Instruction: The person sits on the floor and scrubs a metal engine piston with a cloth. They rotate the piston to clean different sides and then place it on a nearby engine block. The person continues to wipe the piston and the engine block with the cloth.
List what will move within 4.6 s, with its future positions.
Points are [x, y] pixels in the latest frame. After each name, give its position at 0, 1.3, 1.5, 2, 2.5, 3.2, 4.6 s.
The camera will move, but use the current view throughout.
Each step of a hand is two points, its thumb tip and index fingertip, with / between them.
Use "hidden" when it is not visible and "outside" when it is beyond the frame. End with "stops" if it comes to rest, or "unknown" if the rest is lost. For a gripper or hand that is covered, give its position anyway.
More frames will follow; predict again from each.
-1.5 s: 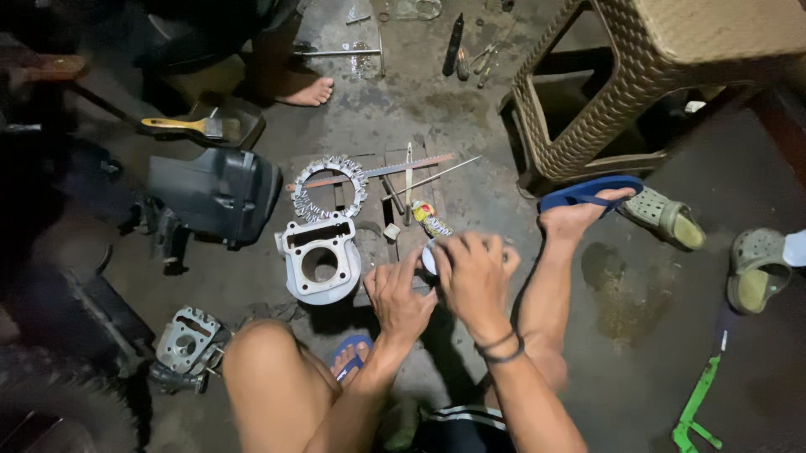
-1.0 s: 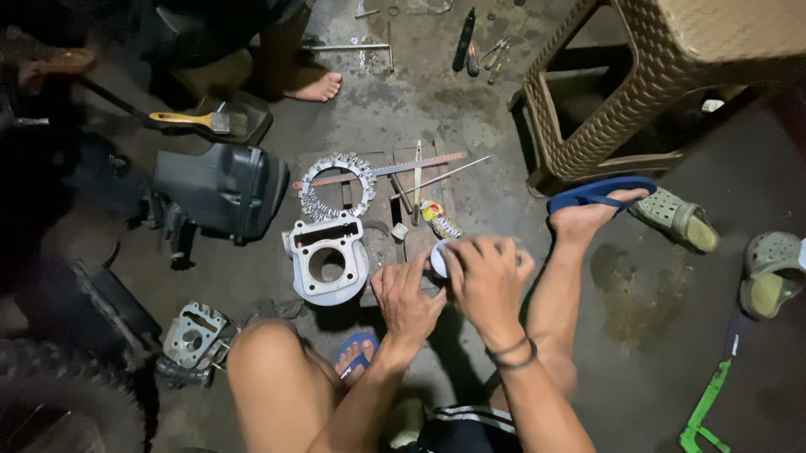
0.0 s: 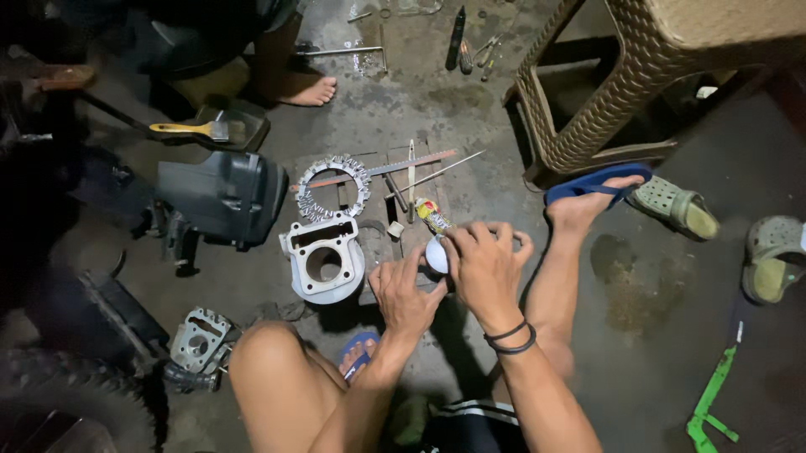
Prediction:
right hand: [445, 240]/[448, 239] [465, 247]/[467, 247] [469, 258]/[472, 258] [458, 277]/[459, 272] [443, 269]/[446, 265] [436, 262]/[441, 262] [436, 273]/[448, 276]

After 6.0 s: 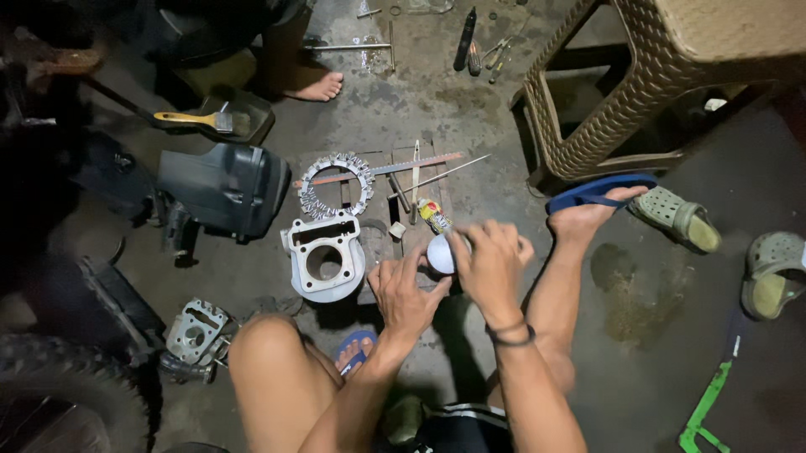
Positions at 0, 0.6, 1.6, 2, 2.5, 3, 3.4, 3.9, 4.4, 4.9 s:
silver engine piston: [443, 254] [446, 259] [443, 262] [450, 277] [451, 292] [454, 299] [452, 307] [462, 316] [444, 303] [462, 292]
small grey-white cloth: hidden [500, 323] [483, 342] [481, 333] [494, 351] [470, 349] [465, 353] [502, 311] [523, 328] [499, 310]
left hand: [451, 276]/[424, 249] [452, 287]/[421, 252] [429, 284]/[458, 227] [455, 301]/[446, 243] [440, 290]/[440, 268] [451, 310]/[440, 264] [449, 313]/[445, 273] [457, 314]/[452, 277] [416, 290]/[457, 257] [468, 298]/[446, 251]
right hand: [452, 234]/[456, 235] [508, 301]/[506, 310] [492, 323]/[492, 323] [490, 313]/[489, 312] [492, 346]/[490, 338] [467, 345]/[471, 344] [463, 349]/[465, 348] [503, 301]/[503, 299] [554, 315]/[546, 305] [500, 311]/[508, 301]

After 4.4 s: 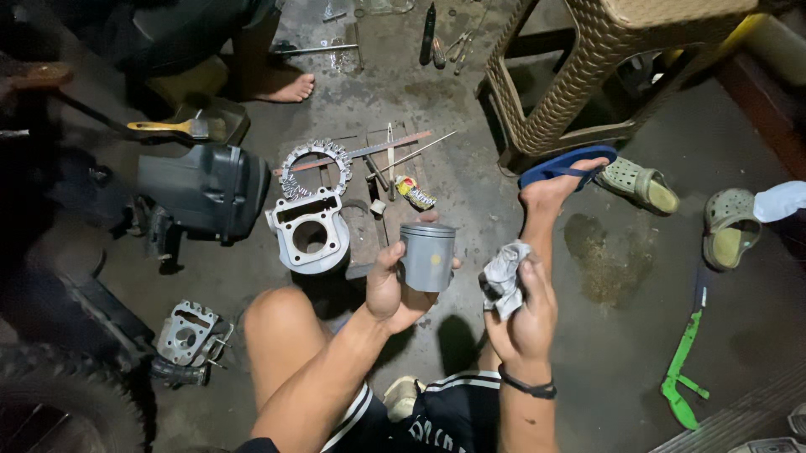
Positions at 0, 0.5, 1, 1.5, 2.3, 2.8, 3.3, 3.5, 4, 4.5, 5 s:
silver engine piston: [427, 257] [443, 248] [452, 250] [448, 247] [446, 245] [447, 251] [446, 259] [433, 245] [437, 249] [428, 268] [435, 271]
small grey-white cloth: [502, 277] [477, 255] [480, 266] [475, 271] [470, 284] [486, 264] [490, 257] [500, 277] [468, 274] [480, 286] [466, 266]
left hand: [400, 245]/[435, 215] [449, 251]/[425, 215] [460, 272]/[426, 212] [461, 273]/[424, 210] [464, 273]/[421, 213] [463, 273]/[434, 239] [462, 284]/[422, 235] [424, 244]/[412, 234] [412, 242]/[451, 244] [396, 258]/[450, 255] [418, 274]/[419, 237]
right hand: [529, 261]/[520, 253] [477, 256]/[484, 246] [477, 257]/[485, 251] [466, 266]/[471, 260] [473, 268]/[469, 260] [495, 255]/[497, 246] [495, 248]/[501, 245] [517, 259]/[518, 259] [473, 269]/[473, 263] [489, 282]/[491, 280] [472, 261]/[471, 257]

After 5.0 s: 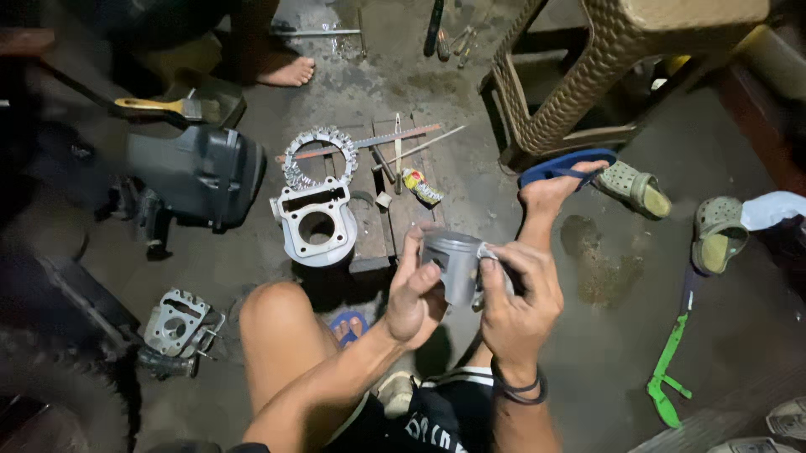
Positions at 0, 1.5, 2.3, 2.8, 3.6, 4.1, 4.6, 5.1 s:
silver engine piston: [451, 266] [431, 255] [443, 266] [451, 279] [452, 278] [443, 289] [397, 240] [404, 248]
small grey-white cloth: [486, 262] [496, 304] [469, 311] [476, 299] [488, 280] [485, 297] [459, 246] [464, 250]
left hand: [435, 269]/[434, 231] [448, 277]/[407, 225] [443, 280]/[451, 280] [451, 305]/[482, 309] [446, 298]/[426, 227] [450, 322]/[448, 247] [411, 263]/[355, 190] [412, 264]/[397, 209]
right hand: [494, 258]/[491, 253] [512, 282]/[504, 279] [488, 284]/[460, 266] [464, 280]/[460, 270] [459, 292]/[462, 270] [463, 312]/[469, 278] [465, 227]/[461, 216] [471, 245]/[480, 224]

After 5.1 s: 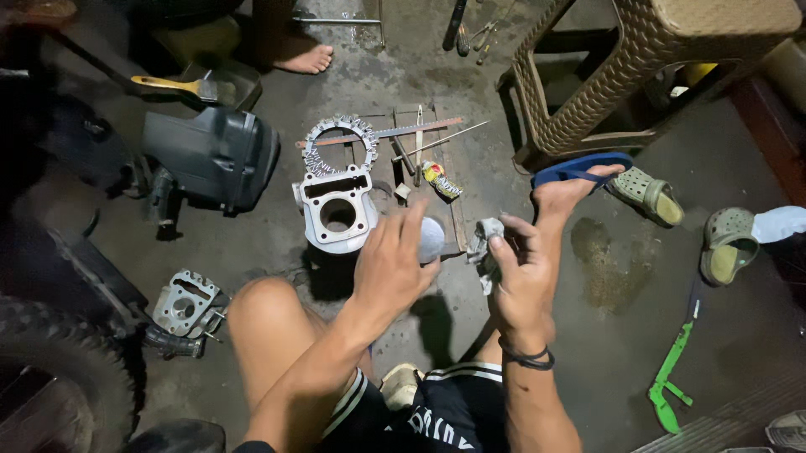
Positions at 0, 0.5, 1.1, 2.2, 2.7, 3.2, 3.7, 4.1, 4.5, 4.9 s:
silver engine piston: [426, 240] [447, 225] [437, 223] stops
small grey-white cloth: [485, 245] [475, 239] [456, 211] hidden hidden hidden hidden hidden hidden hidden
left hand: [432, 257]/[422, 200] [449, 244]/[441, 191] [447, 240]/[425, 213] [441, 238]/[423, 212] [434, 236]/[424, 211] [433, 235]/[427, 208] [437, 229]/[428, 208] [434, 238]/[429, 208] [439, 240]/[425, 210] [444, 238]/[426, 210]
right hand: [493, 240]/[503, 220] [467, 236]/[473, 226] [456, 213]/[458, 208] [441, 192]/[439, 190] [444, 196]/[443, 191] [445, 199]/[443, 193] [446, 211]/[445, 206] [444, 195]/[442, 189] [447, 195]/[446, 191] [454, 218]/[452, 214]

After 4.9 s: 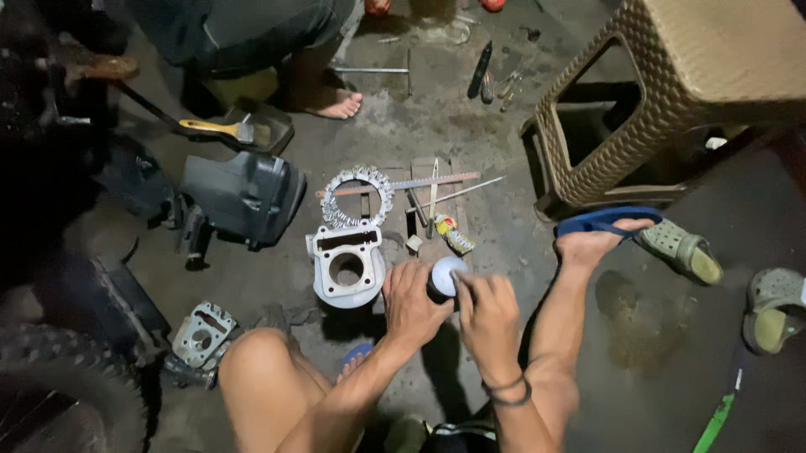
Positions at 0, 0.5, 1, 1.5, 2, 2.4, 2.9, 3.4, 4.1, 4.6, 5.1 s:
small grey-white cloth: hidden hidden hidden hidden hidden [460, 272] [453, 268] [456, 261] [452, 287] [454, 286] [457, 278]
right hand: [460, 282]/[458, 278] [463, 280]/[465, 276] [465, 261]/[467, 256] [462, 256]/[462, 249] [463, 262]/[461, 256] [463, 278]/[458, 270] [457, 275]/[456, 266] [456, 264]/[456, 256] [456, 291]/[452, 285] [455, 289]/[452, 281] [455, 279]/[456, 274]

